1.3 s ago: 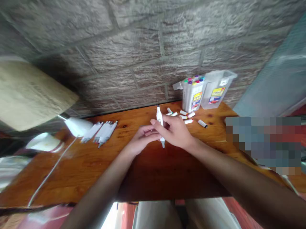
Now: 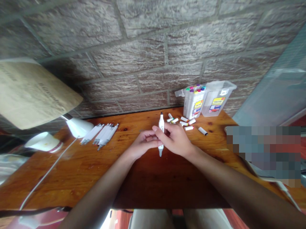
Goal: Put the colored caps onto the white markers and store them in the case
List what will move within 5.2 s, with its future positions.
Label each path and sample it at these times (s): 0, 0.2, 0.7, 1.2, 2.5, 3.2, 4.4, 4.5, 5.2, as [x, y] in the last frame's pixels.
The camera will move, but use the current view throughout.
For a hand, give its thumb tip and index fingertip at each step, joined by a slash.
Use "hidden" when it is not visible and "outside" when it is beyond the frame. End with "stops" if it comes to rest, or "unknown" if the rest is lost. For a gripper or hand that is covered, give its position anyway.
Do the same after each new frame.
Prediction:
white dual-tip marker: [161, 134] [161, 134] [161, 133] [161, 133] [153, 123] [146, 121] stops
white cap with dark end: hidden hidden hidden hidden hidden [159, 141] [168, 134] [169, 135] hidden
left hand: [164, 144]/[165, 138] [164, 145]/[165, 138] [165, 143]/[165, 136] [164, 144]/[165, 137] [156, 128]/[157, 129] [149, 124]/[151, 127] stops
right hand: [154, 129]/[164, 138] [154, 129]/[164, 138] [154, 129]/[164, 139] [153, 129]/[164, 138] [176, 133]/[177, 136] [160, 144]/[158, 144] [170, 135]/[166, 135] [171, 135]/[168, 138] [157, 142]/[157, 144]

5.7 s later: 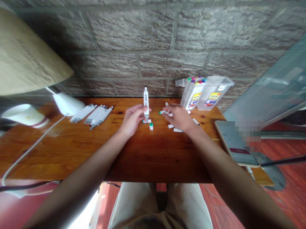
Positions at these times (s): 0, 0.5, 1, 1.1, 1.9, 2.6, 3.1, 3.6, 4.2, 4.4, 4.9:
white cap with green end: hidden [165, 117] [161, 119] [160, 122] [157, 125] stops
white cap with green end: [162, 113] [162, 113] hidden hidden hidden [165, 115] [159, 119] stops
white cap with green end: hidden hidden hidden hidden hidden hidden hidden [171, 110] [165, 111] [167, 109] [165, 118]
right hand: [164, 114]/[162, 112] [166, 119]/[162, 118] [162, 122]/[156, 122] [161, 123]/[155, 124] [161, 126]/[153, 121] [165, 116]/[163, 116] [162, 119]/[159, 117] [170, 113]/[166, 105] [165, 113]/[163, 113] [167, 113]/[165, 113] [164, 121]/[166, 123]

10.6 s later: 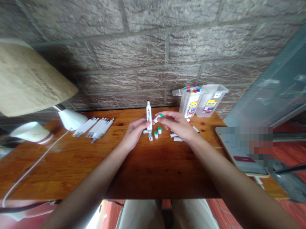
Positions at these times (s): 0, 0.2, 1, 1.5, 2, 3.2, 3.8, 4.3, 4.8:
white dual-tip marker: [149, 118] [149, 119] [152, 123] [175, 115] [174, 113] [181, 112] [183, 112] [176, 116] [181, 114]
white cap with green end: [158, 118] [155, 120] [157, 127] [150, 123] [147, 123] [145, 119] [146, 119] [148, 120] [148, 122]
left hand: [151, 123]/[153, 123] [151, 123]/[152, 125] [153, 128]/[155, 130] [151, 123]/[149, 125] [146, 118]/[144, 117] [144, 118]/[142, 114] [145, 120]/[143, 113] [147, 119]/[145, 116] [147, 120]/[146, 117]
right hand: [157, 119]/[156, 118] [153, 121]/[152, 121] [155, 119]/[153, 126] [168, 105]/[169, 114] [169, 100]/[164, 112] [166, 110]/[166, 115] [168, 105]/[168, 113] [159, 111]/[161, 117] [165, 109]/[167, 117]

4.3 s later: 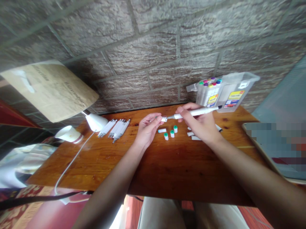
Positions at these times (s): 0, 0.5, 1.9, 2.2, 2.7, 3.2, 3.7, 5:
white dual-tip marker: [195, 113] [200, 110] [184, 121] [184, 122] [192, 117] [190, 123] [189, 124] [171, 133]
white cap with green end: [164, 119] [164, 120] [166, 122] [168, 125] [180, 118] [181, 125] [181, 130] hidden
left hand: [163, 118]/[160, 115] [163, 118]/[162, 116] [164, 121]/[163, 115] [168, 123]/[165, 118] [163, 116]/[164, 119] [162, 116]/[164, 120] [162, 116]/[165, 121] [173, 125]/[173, 124]
right hand: [175, 109]/[177, 115] [181, 106]/[184, 114] [170, 118]/[169, 124] [170, 121]/[170, 128] [177, 120]/[180, 120] [180, 128]/[179, 124] [181, 134]/[180, 130] [160, 134]/[161, 140]

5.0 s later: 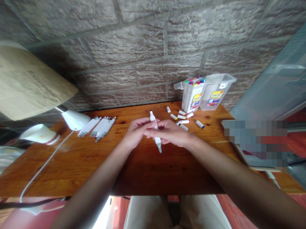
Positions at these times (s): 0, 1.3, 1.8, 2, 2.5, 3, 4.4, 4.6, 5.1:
white dual-tip marker: [156, 131] [144, 121] stops
white cap with green end: hidden [167, 128] [167, 128] [167, 128] [165, 120] [167, 117] [167, 126] stops
left hand: [158, 123]/[158, 122] [143, 109]/[143, 115] stops
right hand: [144, 132]/[146, 138] [162, 115]/[164, 120] [163, 125]/[163, 123] [165, 127]/[164, 126] [158, 112]/[157, 118] [162, 112]/[157, 113] [165, 126]/[162, 122] [168, 120]/[166, 116] [169, 110]/[167, 112]

